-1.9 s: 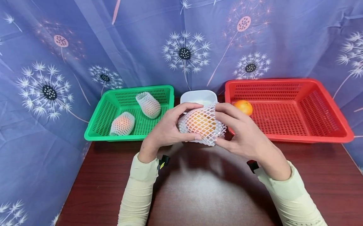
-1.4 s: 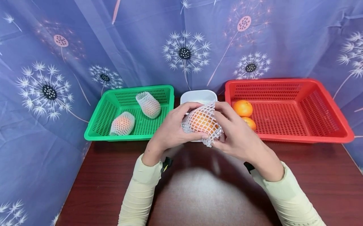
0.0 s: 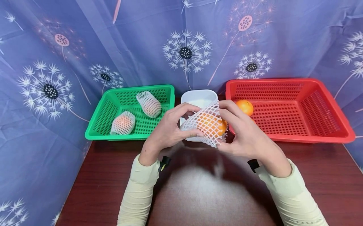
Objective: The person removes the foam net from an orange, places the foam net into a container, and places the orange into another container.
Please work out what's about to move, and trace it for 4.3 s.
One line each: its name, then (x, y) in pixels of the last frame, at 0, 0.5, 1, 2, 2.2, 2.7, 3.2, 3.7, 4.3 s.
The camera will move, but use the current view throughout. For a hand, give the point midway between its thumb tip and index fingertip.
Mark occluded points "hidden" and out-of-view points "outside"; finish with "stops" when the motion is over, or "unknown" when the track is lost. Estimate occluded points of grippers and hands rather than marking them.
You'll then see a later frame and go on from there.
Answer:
orange: (212, 125) (217, 124) (228, 116) (241, 108) (241, 107) (242, 107) (244, 105) (245, 108) (247, 106)
white foam net: (204, 125) (203, 123) (200, 118) (194, 110) (194, 109) (198, 106) (202, 108) (203, 108) (204, 110)
left hand: (204, 124) (202, 122) (196, 118) (190, 109) (190, 108) (193, 104) (196, 105) (198, 104) (199, 108)
right hand: (216, 129) (218, 125) (227, 117) (243, 109) (243, 109) (243, 108) (246, 107) (246, 109) (248, 107)

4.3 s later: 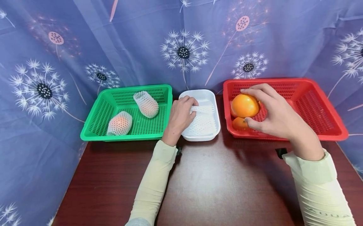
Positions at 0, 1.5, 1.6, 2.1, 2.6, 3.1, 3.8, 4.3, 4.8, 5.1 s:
orange: (246, 105) (258, 88) (257, 89) (256, 92) (255, 99) stops
right hand: (247, 106) (258, 88) (258, 88) (257, 92) (257, 98) (256, 100) (255, 99) (257, 98) (259, 92) (261, 89)

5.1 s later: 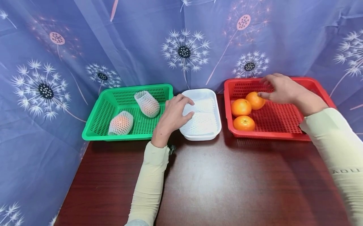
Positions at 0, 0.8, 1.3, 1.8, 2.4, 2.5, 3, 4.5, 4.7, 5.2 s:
left hand: (195, 109) (192, 108) (191, 107) (191, 108) (191, 108) (190, 108) (190, 109) (189, 112) (189, 111) (185, 112)
right hand: (262, 88) (263, 82) (259, 84) (259, 87) (254, 96) (253, 97) (249, 104) (231, 122) (231, 123) (226, 126)

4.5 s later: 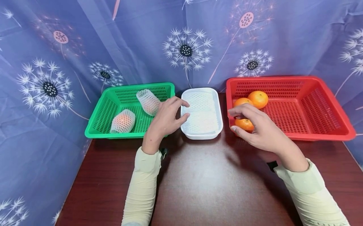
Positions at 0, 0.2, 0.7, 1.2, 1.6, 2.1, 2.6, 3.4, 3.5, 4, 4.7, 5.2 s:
white foam net: (149, 102) (149, 102) (149, 102) (149, 102) (149, 102) (149, 102) (149, 102) (149, 102) (149, 102) (149, 102) (158, 106) (158, 107)
left hand: (190, 110) (190, 110) (186, 111) (178, 108) (173, 106) (168, 102) (164, 102) (162, 103) (162, 104) (159, 105) stops
right hand: (232, 121) (232, 122) (228, 125) (225, 128) (225, 129) (224, 130) stops

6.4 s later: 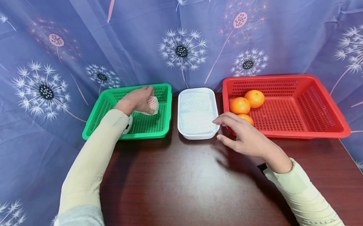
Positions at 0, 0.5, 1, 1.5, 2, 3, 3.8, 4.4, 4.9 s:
orange: (149, 104) (150, 102) (153, 102) (159, 100) (165, 103) (183, 115) (197, 127) (201, 132) (203, 133)
white foam net: (151, 104) (152, 102) (155, 103) (160, 101) (166, 104) (182, 115) (195, 127) (200, 133) (202, 134)
left hand: (156, 105) (157, 103) (160, 104) (165, 101) (173, 102) (190, 114) (202, 126) (207, 132) (209, 132)
right hand: (218, 131) (218, 131) (218, 131) (218, 130) (217, 130) (217, 129) (216, 130) (215, 135) (214, 139)

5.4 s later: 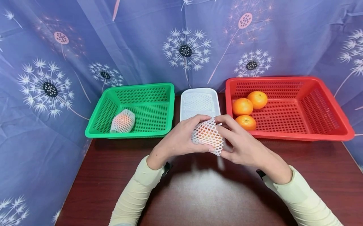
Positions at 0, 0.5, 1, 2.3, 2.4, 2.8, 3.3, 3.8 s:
orange: (208, 135) (209, 135) (212, 135) (218, 133) (218, 133) (221, 130) (227, 125) (232, 121)
white foam net: (208, 136) (209, 137) (208, 136) (204, 131) (203, 131) (202, 128) (199, 125) (197, 120)
left hand: (214, 133) (215, 134) (214, 133) (206, 130) (205, 129) (203, 127) (200, 124) (195, 119)
right hand: (220, 144) (216, 145) (218, 143) (221, 135) (221, 135) (222, 132) (227, 128) (234, 123)

